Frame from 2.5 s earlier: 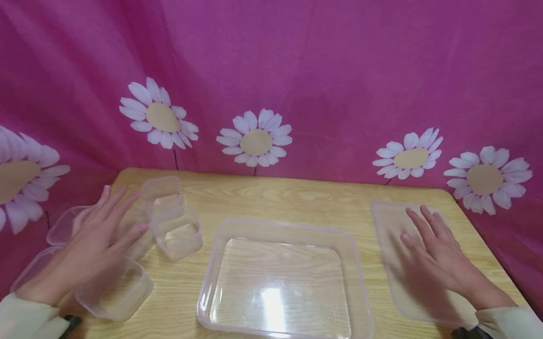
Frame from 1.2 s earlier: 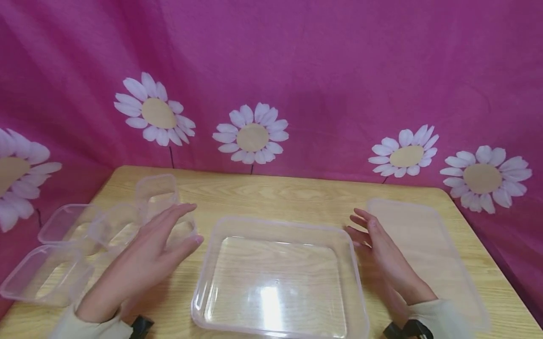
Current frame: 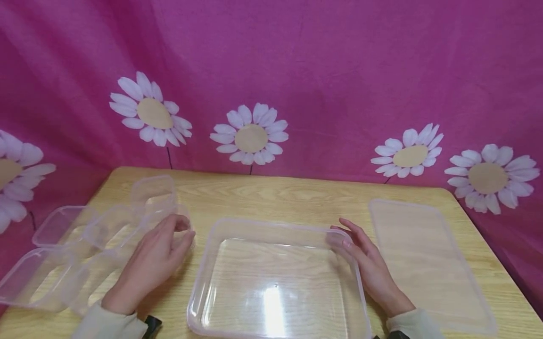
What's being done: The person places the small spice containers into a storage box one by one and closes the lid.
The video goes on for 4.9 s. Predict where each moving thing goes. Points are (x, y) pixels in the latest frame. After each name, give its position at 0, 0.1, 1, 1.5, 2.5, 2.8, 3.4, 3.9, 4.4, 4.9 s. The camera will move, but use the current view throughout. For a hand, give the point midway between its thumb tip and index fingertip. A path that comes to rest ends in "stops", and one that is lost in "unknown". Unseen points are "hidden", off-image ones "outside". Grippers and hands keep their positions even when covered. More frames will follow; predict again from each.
small clear plastic container: (172, 230) (172, 230) (169, 231) (169, 232) (168, 232) (172, 226) (187, 216) (209, 218) (234, 236) (266, 254)
left hand: (198, 225) (198, 230) (193, 243) (193, 243) (191, 244) (194, 240) (213, 235) (234, 244) (255, 265) (281, 283)

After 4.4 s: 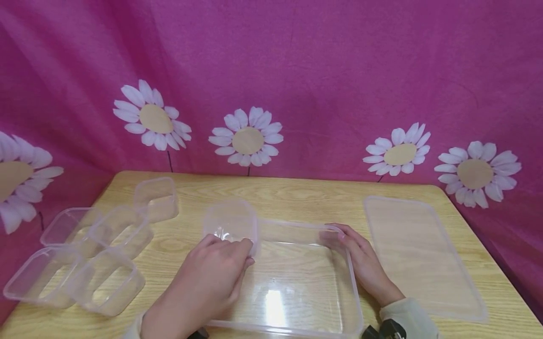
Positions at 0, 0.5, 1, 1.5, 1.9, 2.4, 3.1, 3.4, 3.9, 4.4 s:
small clear plastic container: (232, 229) (261, 245) (285, 257) (303, 269) (312, 278) (318, 287) (322, 294) (325, 297) stops
left hand: (252, 257) (277, 273) (291, 290) (308, 299) (325, 317) (325, 313) (333, 332) (333, 338) stops

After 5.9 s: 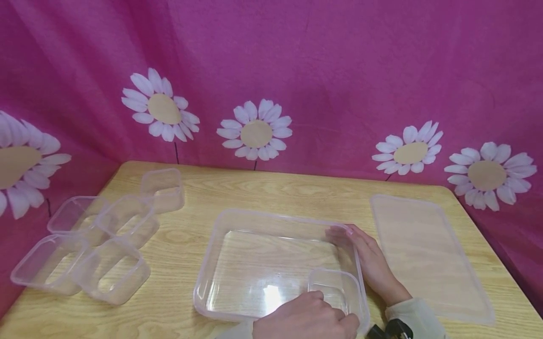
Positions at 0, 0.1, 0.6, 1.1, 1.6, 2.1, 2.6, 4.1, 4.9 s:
small clear plastic container: (112, 271) (112, 271) (112, 271) (112, 271) (112, 271) (112, 271) (112, 271) (112, 271) (124, 268)
left hand: (340, 333) (340, 333) (339, 336) (340, 313) (309, 282) (270, 252) (233, 226) (153, 240) (166, 259)

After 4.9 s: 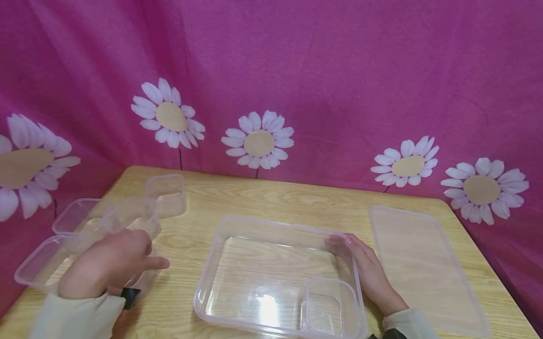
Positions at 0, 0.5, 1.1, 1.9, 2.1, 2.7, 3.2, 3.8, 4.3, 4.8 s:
small clear plastic container: (126, 270) (151, 261) (169, 249) (184, 232) (183, 223) (209, 214) (247, 226) (285, 242) (306, 243) (311, 233)
left hand: (167, 263) (178, 262) (194, 261) (206, 241) (200, 237) (223, 242) (252, 250) (285, 269) (303, 269) (311, 254)

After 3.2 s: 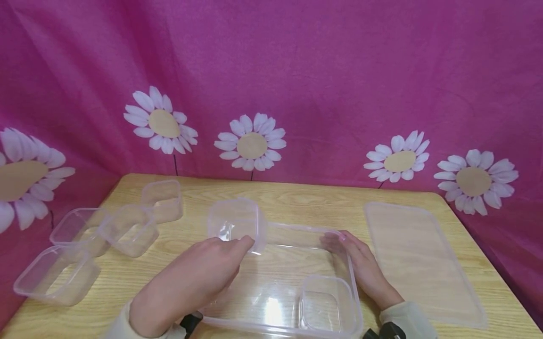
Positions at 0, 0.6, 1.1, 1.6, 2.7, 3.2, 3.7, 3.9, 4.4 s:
small clear plastic container: (237, 227) (275, 241) (295, 242) (299, 231) (318, 247) (322, 249) stops
left hand: (246, 251) (279, 268) (296, 267) (304, 252) (328, 262) (333, 265) stops

